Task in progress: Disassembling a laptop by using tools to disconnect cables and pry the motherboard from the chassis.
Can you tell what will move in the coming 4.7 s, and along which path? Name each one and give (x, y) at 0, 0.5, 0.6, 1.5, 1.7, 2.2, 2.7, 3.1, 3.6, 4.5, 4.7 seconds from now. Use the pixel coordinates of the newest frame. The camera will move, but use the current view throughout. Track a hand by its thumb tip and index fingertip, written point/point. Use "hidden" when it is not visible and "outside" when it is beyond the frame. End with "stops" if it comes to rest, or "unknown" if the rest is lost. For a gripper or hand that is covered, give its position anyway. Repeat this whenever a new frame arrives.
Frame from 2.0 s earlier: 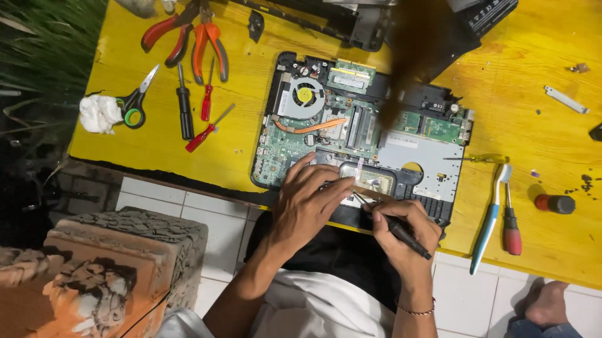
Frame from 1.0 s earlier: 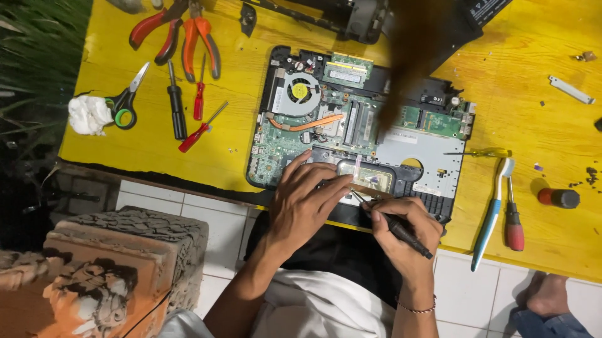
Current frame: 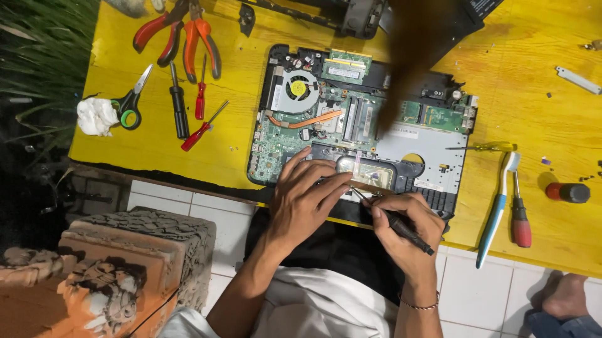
black precision screwdriver: (397, 224) (397, 224) (397, 224) (430, 233) (430, 233) (413, 224) (407, 225) (409, 227) (411, 223) (413, 230) (416, 231)
narrow orange circuit board strip: (364, 187) (364, 187) (364, 187) (363, 192) (364, 194) stops
left hand: (349, 184)/(349, 176) (348, 183)/(349, 176) (348, 182)/(348, 178) (347, 188)/(350, 185) (347, 191)/(349, 189) (348, 194)/(348, 195) (348, 197)/(347, 195) (344, 193)/(346, 196) (342, 190)/(350, 196) stops
right hand: (374, 207)/(378, 211) (376, 207)/(378, 210) (376, 207)/(379, 210) (419, 210)/(401, 205) (425, 213)/(401, 204) (387, 199)/(392, 200) (383, 199)/(385, 206) (393, 201)/(387, 207) (391, 197)/(392, 202) (397, 202)/(396, 207) (399, 201)/(398, 206)

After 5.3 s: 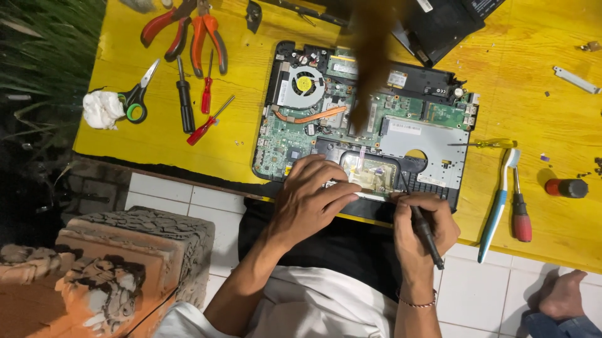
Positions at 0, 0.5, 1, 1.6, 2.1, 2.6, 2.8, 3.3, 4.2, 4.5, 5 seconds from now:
left hand: (356, 193)/(357, 189) (359, 184)/(361, 178) (364, 192)/(366, 193) (362, 186)/(368, 183) (368, 191)/(369, 187) (365, 191)/(365, 189) stops
right hand: (404, 197)/(403, 203) (406, 196)/(415, 194) (394, 197)/(404, 200) (403, 194)/(408, 197) (394, 192)/(404, 196) (399, 191)/(405, 197) (399, 192)/(406, 197) (396, 192)/(405, 197) (403, 192)/(408, 196) (424, 195)/(418, 195) (425, 195)/(415, 194)

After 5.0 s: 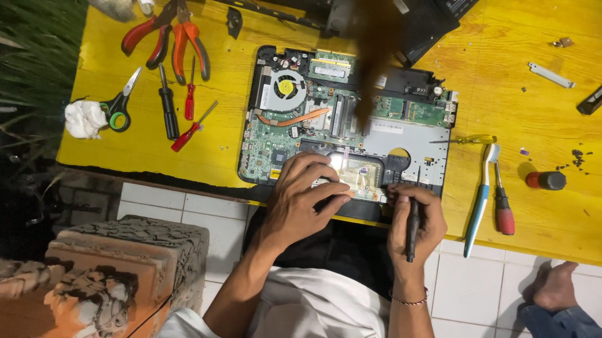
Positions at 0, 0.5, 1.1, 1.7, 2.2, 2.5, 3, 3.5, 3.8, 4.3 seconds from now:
black precision screwdriver: (413, 219) (419, 249) (414, 249) (412, 244) (406, 239) (404, 234) (401, 234) (408, 235) (408, 228) (404, 227)
narrow orange circuit board strip: (359, 194) (351, 191) (349, 188) (354, 189) (355, 181) stops
left hand: (347, 194)/(348, 190) (328, 188)/(335, 182) (315, 196)/(328, 181) (345, 193)/(344, 177) (344, 178)/(341, 174) (345, 180)/(348, 177) stops
right hand: (407, 193)/(398, 192) (402, 227)/(416, 231) (399, 223)/(414, 226) (397, 217)/(409, 222) (392, 214)/(400, 213) (389, 210)/(396, 208) (386, 210)/(392, 207) (392, 209)/(400, 210) (387, 205)/(392, 207) (382, 206)/(386, 209)

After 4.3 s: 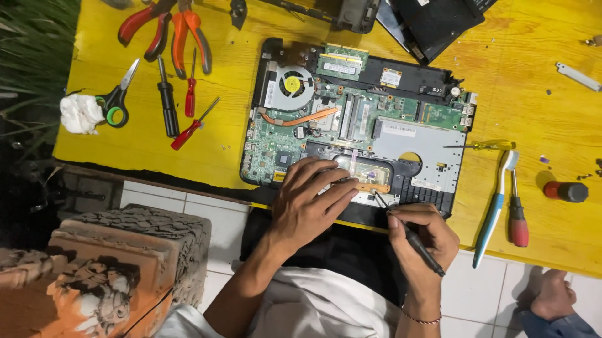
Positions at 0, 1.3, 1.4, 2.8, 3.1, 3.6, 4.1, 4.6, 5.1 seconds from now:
left hand: (356, 188)/(357, 180) (355, 189)/(355, 180) (356, 189)/(355, 181) (372, 191)/(376, 180) stops

